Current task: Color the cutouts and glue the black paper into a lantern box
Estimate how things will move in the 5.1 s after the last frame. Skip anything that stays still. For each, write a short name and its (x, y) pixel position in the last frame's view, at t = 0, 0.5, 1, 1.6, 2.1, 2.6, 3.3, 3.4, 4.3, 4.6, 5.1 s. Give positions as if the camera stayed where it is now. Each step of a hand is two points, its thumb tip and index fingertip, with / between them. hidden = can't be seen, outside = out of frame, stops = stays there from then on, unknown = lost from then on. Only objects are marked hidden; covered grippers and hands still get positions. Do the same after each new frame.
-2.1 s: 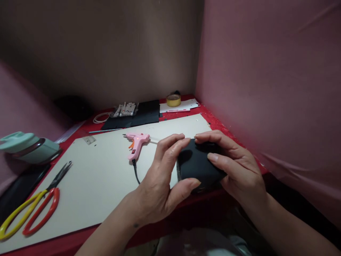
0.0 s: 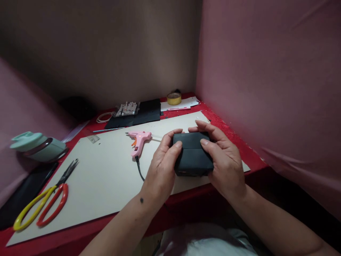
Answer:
black paper lantern box: (193, 154) (191, 153) (193, 150) (195, 151) (195, 151) (192, 151) (194, 152) (193, 153) (194, 150) (193, 149) (196, 146)
left hand: (180, 140)/(183, 131) (180, 134)/(182, 132) (182, 133)/(184, 132) (183, 133)/(185, 132) (185, 132)/(185, 130) (183, 130)/(184, 128) (188, 131)/(190, 123) (188, 132)/(190, 123) (185, 131)/(189, 124) (185, 136)/(184, 118) (196, 153)/(188, 134)
right hand: (201, 139)/(197, 123) (199, 134)/(192, 125) (197, 131)/(194, 123) (190, 132)/(189, 123) (192, 132)/(190, 125) (190, 143)/(190, 130) (193, 138)/(191, 133) (193, 138)/(190, 133) (195, 134)/(189, 130) (195, 134)/(189, 129) (196, 132)/(190, 124)

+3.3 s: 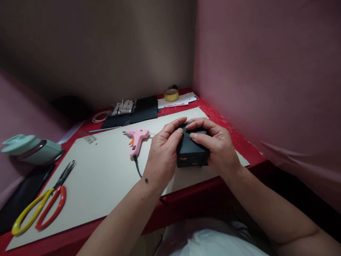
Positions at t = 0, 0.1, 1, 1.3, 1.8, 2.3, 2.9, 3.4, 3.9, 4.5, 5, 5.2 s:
black paper lantern box: (192, 149) (192, 150) (192, 147) (191, 146) (194, 143) (195, 142) (191, 144) (192, 143) (195, 127) (180, 130) (180, 135) (180, 137)
left hand: (185, 128)/(188, 119) (185, 129)/(187, 120) (183, 128)/(186, 120) (182, 132)/(181, 114) (194, 150)/(186, 131) (193, 149)/(185, 131) (186, 153)/(181, 130) (183, 150)/(184, 130) (157, 147)/(144, 120) (184, 133)/(154, 103) unknown
right hand: (191, 135)/(189, 130) (191, 135)/(188, 130) (193, 130)/(187, 126) (193, 131)/(187, 125) (194, 129)/(187, 120) (192, 121)/(187, 116) (190, 132)/(186, 121) (184, 160)/(173, 123) (224, 98)/(210, 103) (209, 124)/(191, 128) (200, 127)/(197, 120) (195, 138)/(200, 112)

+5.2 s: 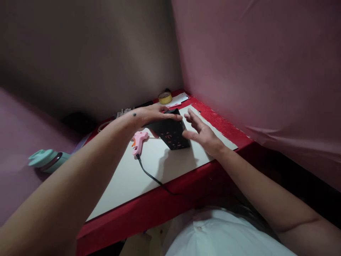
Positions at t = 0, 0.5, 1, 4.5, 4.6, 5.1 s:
black paper lantern box: (172, 132) (179, 129) (175, 125) (172, 128) stops
dark blue yarn ball: (167, 90) (167, 90) (167, 90) (139, 75) (122, 73) (93, 129)
left hand: (182, 119)/(175, 118) (163, 111)/(162, 109) (180, 145)/(174, 121) (124, 157)/(133, 150) (122, 152)/(128, 144) (82, 139)/(82, 135)
right hand: (182, 131)/(187, 108) (183, 145)/(178, 118) (183, 145)/(177, 121) (132, 66)/(132, 71) (113, 66)/(118, 69) (73, 125)/(78, 130)

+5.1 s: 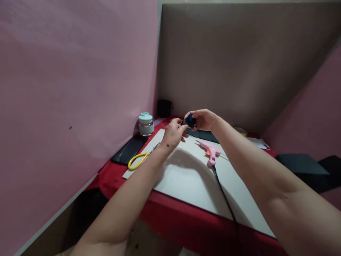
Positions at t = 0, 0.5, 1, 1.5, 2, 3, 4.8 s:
scissors with red and yellow handles: (143, 159) (143, 159) (143, 159) (143, 159) (143, 159) (183, 195) (148, 158)
dark blue yarn ball: (191, 121) (189, 136) (183, 157) (187, 158) (190, 160) (193, 165) hidden
left hand: (187, 125)/(185, 121) (185, 146)/(182, 151) (177, 128)/(174, 134) (157, 135)/(157, 135) (147, 137)/(141, 134) (199, 208)/(195, 209) (161, 155)/(156, 158)
right hand: (187, 112)/(182, 116) (184, 134)/(178, 136) (181, 153)/(176, 155) (189, 152)/(184, 156) (190, 153)/(185, 154) (189, 160)/(187, 160) unknown

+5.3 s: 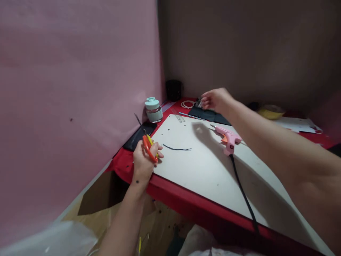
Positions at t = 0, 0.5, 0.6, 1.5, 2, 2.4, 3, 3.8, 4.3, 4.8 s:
scissors with red and yellow handles: (148, 142) (159, 140) (159, 140) (155, 140) stops
short piece of dark yarn: (177, 149) (187, 148) (191, 148) (299, 214) (310, 221) (302, 209) (305, 215) (307, 201) (308, 206) outside
left hand: (157, 141)/(155, 144) (159, 141)/(153, 139) (161, 139)/(155, 136) (275, 198)/(260, 197) (294, 202)/(275, 186) (286, 195)/(278, 182) (297, 201)/(284, 201) (295, 196)/(287, 194) (294, 193)/(281, 195) (321, 214)/(326, 227)

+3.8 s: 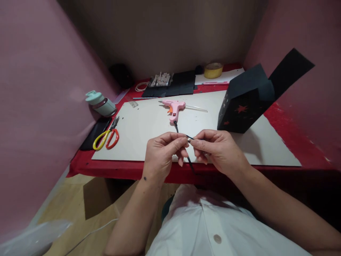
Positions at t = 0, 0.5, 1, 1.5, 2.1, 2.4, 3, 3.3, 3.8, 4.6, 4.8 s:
short piece of dark yarn: (190, 138) (190, 142) (197, 156) (196, 148) (200, 153) (197, 156) (197, 160) (195, 161) (194, 157) (198, 162) (199, 165)
left hand: (190, 137)/(188, 139) (188, 136)/(185, 140) (194, 143)/(195, 150) (192, 145)/(193, 142) (191, 146)/(193, 150) (192, 148)/(195, 154) (192, 151)/(196, 154) (186, 148)/(191, 154) (186, 145)/(188, 151) (195, 148)/(196, 147) (196, 151)/(195, 152)
right hand: (188, 142)/(194, 147) (189, 144)/(192, 149) (193, 148)/(187, 155) (196, 148)/(198, 154) (197, 147)/(195, 155) (196, 150)/(196, 159) (194, 152)/(197, 160) (193, 153)/(194, 160) (193, 149)/(191, 151) (193, 155)/(198, 158) (194, 160)/(198, 161)

